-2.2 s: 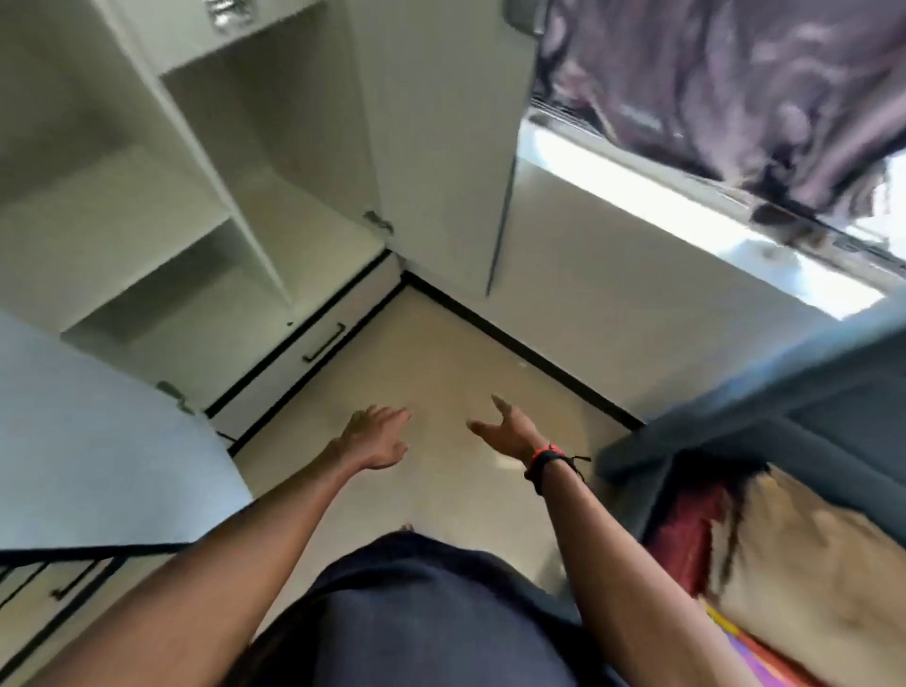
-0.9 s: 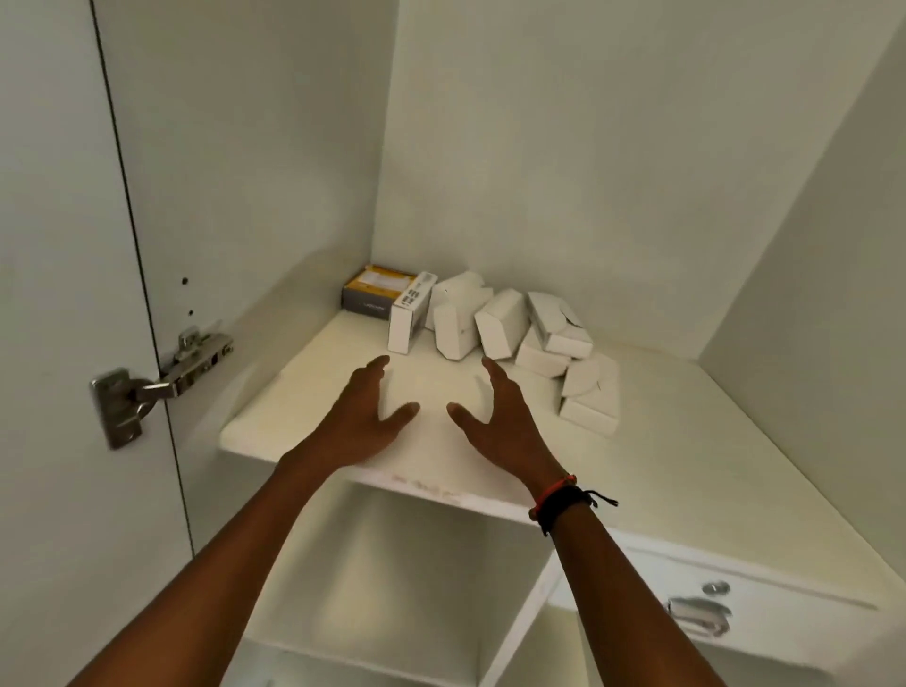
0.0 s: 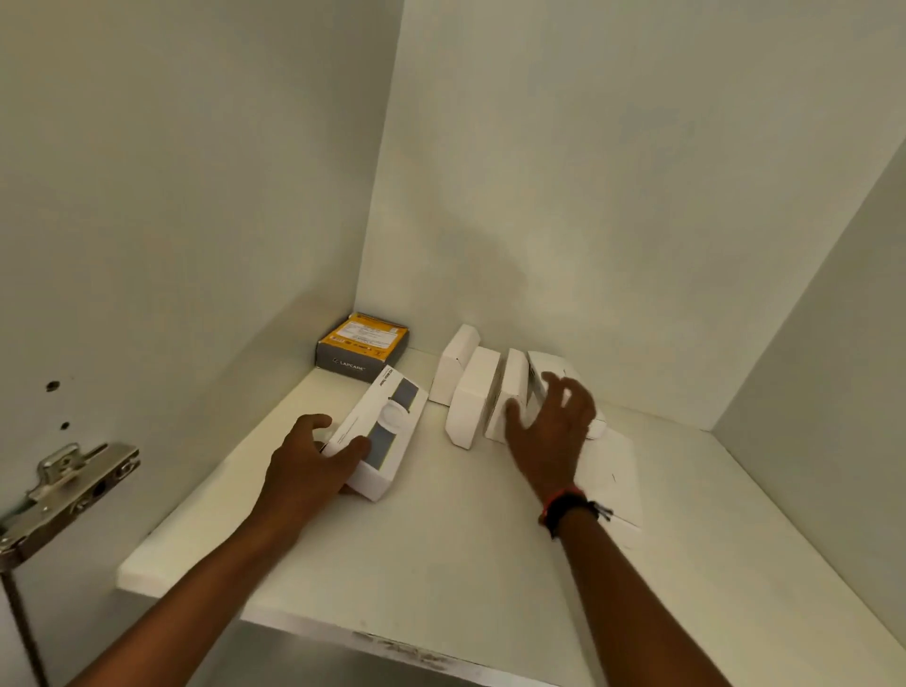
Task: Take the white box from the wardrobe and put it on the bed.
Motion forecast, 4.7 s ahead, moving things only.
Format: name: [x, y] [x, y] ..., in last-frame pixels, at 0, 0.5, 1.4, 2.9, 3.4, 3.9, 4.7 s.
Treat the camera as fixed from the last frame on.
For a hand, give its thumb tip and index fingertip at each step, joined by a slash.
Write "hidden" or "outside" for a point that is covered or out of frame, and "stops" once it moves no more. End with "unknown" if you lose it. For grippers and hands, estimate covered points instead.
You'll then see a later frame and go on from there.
white smartwatch box: [378, 431] [377, 442] outside hidden hidden hidden hidden
white smartwatch box: [555, 375] [555, 383] outside hidden hidden hidden hidden
left hand: [371, 439]/[336, 419] [366, 453]/[326, 428] outside unknown
right hand: [513, 397]/[547, 377] [574, 375]/[563, 382] outside unknown

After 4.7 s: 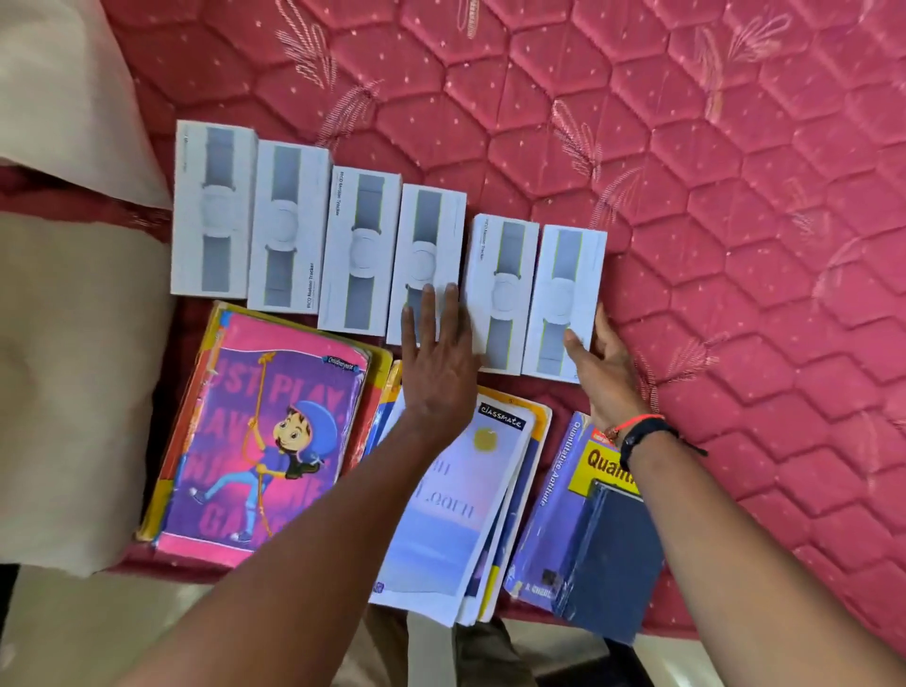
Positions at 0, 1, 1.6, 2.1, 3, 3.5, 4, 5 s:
white smartwatch box: [565, 303] [553, 324] stops
left hand: [473, 356]/[458, 300] [441, 540]/[435, 453] outside outside unknown
right hand: [564, 332]/[589, 303] [513, 466]/[560, 398] outside outside unknown

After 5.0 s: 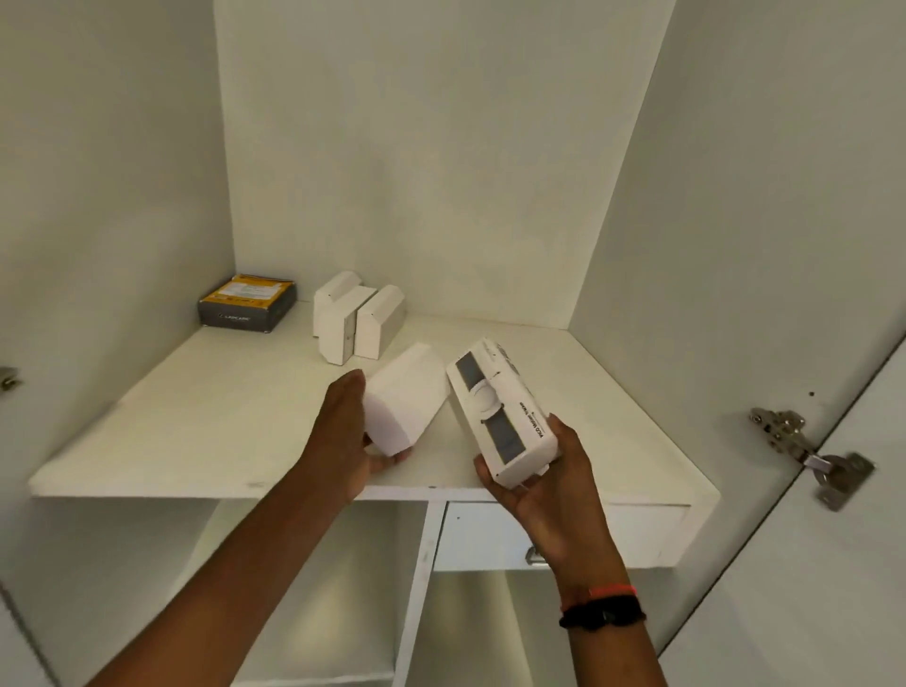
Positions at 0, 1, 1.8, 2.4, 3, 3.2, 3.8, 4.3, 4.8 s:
white smartwatch box: [501, 411] outside hidden hidden hidden hidden hidden hidden hidden
plain white box: [405, 398] outside hidden hidden hidden hidden hidden hidden hidden
left hand: [366, 375]/[368, 383] outside unknown
right hand: [544, 421]/[515, 419] outside unknown

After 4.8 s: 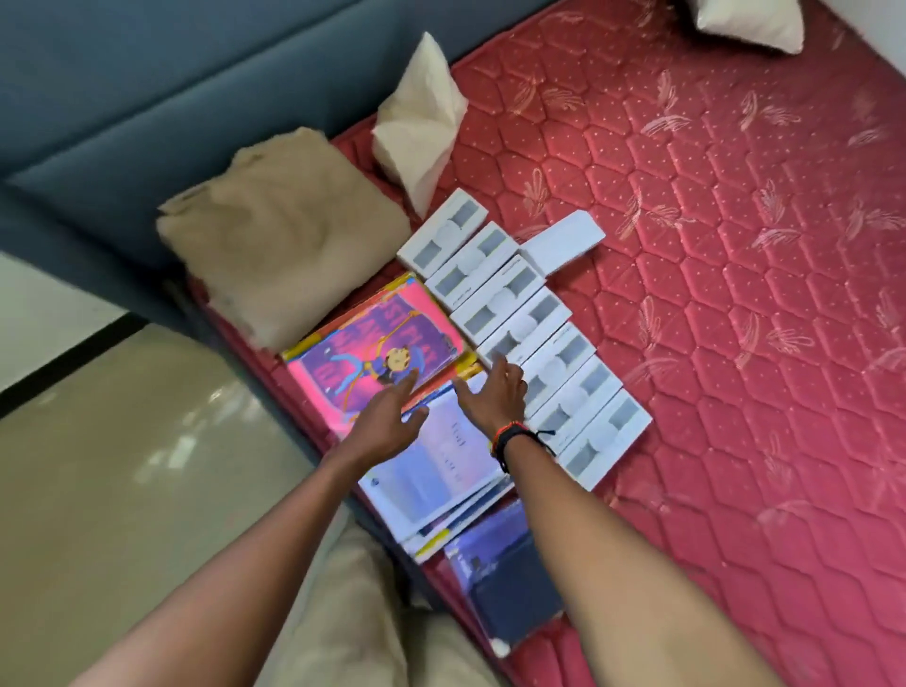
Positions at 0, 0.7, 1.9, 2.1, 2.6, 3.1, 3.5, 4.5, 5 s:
left hand: [424, 407]/[412, 370] outside unknown
right hand: [457, 377]/[496, 355] outside/[90, 609] unknown

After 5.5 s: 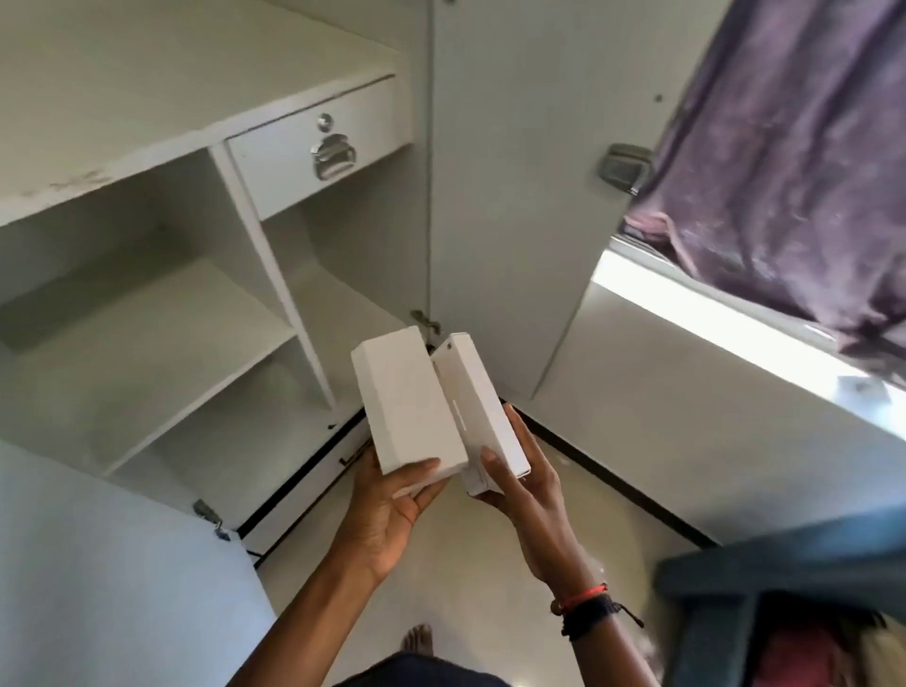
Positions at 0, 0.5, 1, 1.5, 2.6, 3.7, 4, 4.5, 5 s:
plain white box: [408, 407] [721, 640] outside outside outside outside outside hidden hidden
plain white box: [478, 411] outside outside outside outside outside outside hidden hidden
left hand: [445, 472]/[421, 416] outside/[719, 670] outside outside outside outside outside [502, 633]/[483, 573] [257, 401]/[200, 373]
right hand: [484, 459]/[500, 406] outside outside outside outside outside outside [584, 627]/[602, 577] [283, 361]/[292, 305]

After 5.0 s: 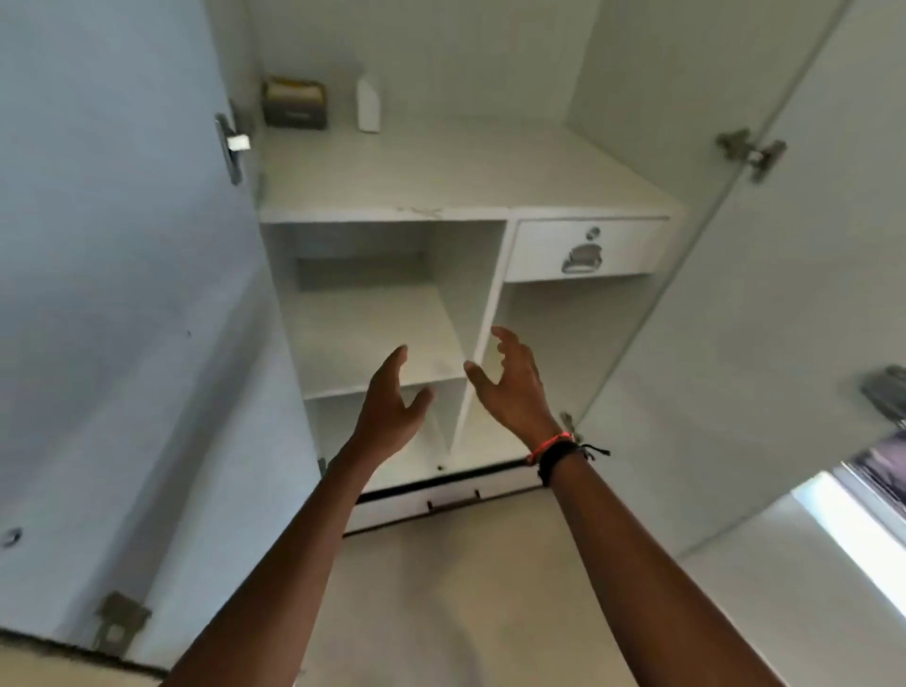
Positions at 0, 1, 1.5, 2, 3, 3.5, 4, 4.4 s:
plain white box: [368, 103] [368, 103] [353, 81] [360, 100] [474, 130] [568, 236] [694, 389] [856, 614]
yellow and grey box: [294, 103] [294, 103] [284, 92] [312, 108] [400, 145] [490, 259] [613, 435] [745, 673]
left hand: [430, 386]/[402, 346] [336, 119]/[290, 92] [325, 104]/[293, 105] [348, 119]/[274, 85] [417, 136]/[341, 103] [447, 188]/[438, 213] [577, 355]/[598, 323] [715, 582]/[759, 541]
right hand: [466, 365]/[490, 328] [352, 119]/[390, 97] [329, 94]/[336, 63] [379, 74]/[388, 90] [476, 125]/[471, 133] [562, 236]/[554, 249] [694, 401]/[678, 420] [875, 652]/[859, 661]

